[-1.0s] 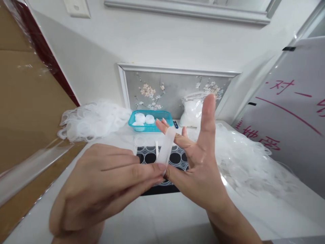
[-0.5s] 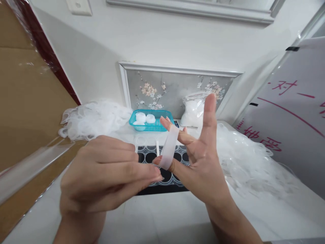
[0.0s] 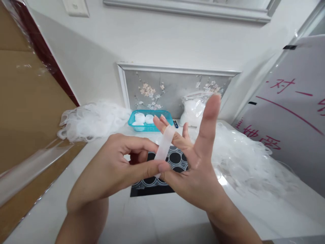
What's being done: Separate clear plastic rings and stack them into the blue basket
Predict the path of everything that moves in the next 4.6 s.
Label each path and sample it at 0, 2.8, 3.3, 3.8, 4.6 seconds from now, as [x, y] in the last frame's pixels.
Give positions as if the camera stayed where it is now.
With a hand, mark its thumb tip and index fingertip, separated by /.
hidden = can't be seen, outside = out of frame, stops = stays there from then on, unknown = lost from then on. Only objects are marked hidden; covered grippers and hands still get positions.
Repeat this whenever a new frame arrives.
stack of clear plastic rings: [166, 145] [160, 157] [161, 158] [160, 155] [166, 145]
left hand: [166, 162]/[160, 164] [159, 165]/[155, 171] [154, 165]/[152, 172] [161, 163]/[155, 170] [164, 171]/[153, 189]
right hand: [153, 162]/[158, 120] [144, 181]/[152, 127] unknown

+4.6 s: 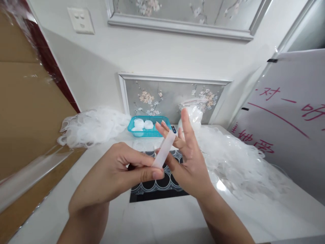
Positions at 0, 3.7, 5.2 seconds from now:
stack of clear plastic rings: [165, 149] [165, 175] [165, 174]
left hand: [163, 172]/[153, 189] [156, 172]/[161, 179] [157, 179]/[164, 181]

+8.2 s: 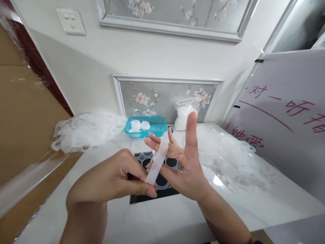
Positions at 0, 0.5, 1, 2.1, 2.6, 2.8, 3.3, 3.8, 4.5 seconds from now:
stack of clear plastic rings: [158, 160] [152, 177] [152, 175] [144, 176] [151, 164] [149, 149] [147, 135] [149, 136] [146, 140]

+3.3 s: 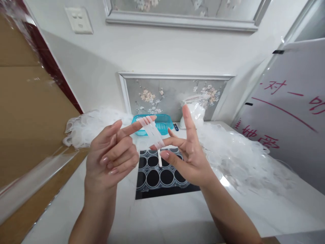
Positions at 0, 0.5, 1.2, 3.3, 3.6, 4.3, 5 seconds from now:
stack of clear plastic rings: [152, 133] [155, 133] [152, 137] hidden [142, 122] [142, 123] hidden
left hand: [121, 125]/[150, 118] [133, 128]/[160, 120] [148, 157]/[150, 146] [127, 175]/[130, 182] [127, 175]/[130, 182] [127, 177]/[130, 183] [132, 184]/[134, 188]
right hand: [161, 154]/[180, 108] [163, 140]/[152, 141] [148, 139]/[143, 138] unknown

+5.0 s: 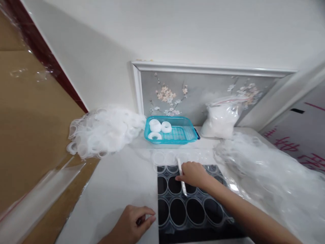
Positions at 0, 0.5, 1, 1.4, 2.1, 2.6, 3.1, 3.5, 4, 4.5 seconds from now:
white pen-shaped craft knife: [182, 178] [183, 177] [317, 233] [244, 229] [216, 160] [210, 140] [253, 228] [288, 222] [307, 243] outside
clear plastic sheet of pre-cut rings: [188, 189] [188, 189] [192, 179] [187, 177] [186, 175] [186, 171] [193, 182] [200, 184] [205, 197] [204, 205]
left hand: [155, 217]/[155, 218] [164, 231]/[160, 228] [220, 227]/[209, 207] [166, 164]/[161, 159] [157, 163]/[154, 164] [159, 143]/[157, 142] [164, 242]/[158, 231] [166, 224]/[153, 229] outside outside
right hand: [176, 178]/[182, 176] [182, 179]/[189, 182] [299, 217]/[281, 218] [231, 222]/[239, 231] [217, 159]/[214, 160] [212, 140]/[210, 138] [241, 234]/[251, 231] [264, 212]/[287, 227] [278, 229]/outside outside

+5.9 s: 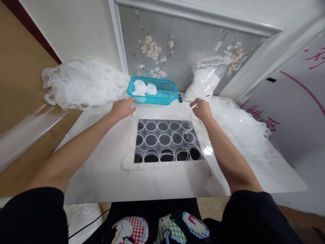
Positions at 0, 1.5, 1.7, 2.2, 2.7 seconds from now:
white pen-shaped craft knife: [192, 108] [169, 136] [154, 132] [154, 134] [155, 137]
left hand: [134, 109]/[133, 104] [135, 161]/[136, 162] [132, 165]/[136, 166] [136, 162]/[133, 166] [136, 161]/[133, 165]
right hand: [192, 108]/[190, 108] [156, 133]/[152, 138] [141, 140]/[143, 144] [141, 143]/[142, 145] [141, 144]/[141, 147]

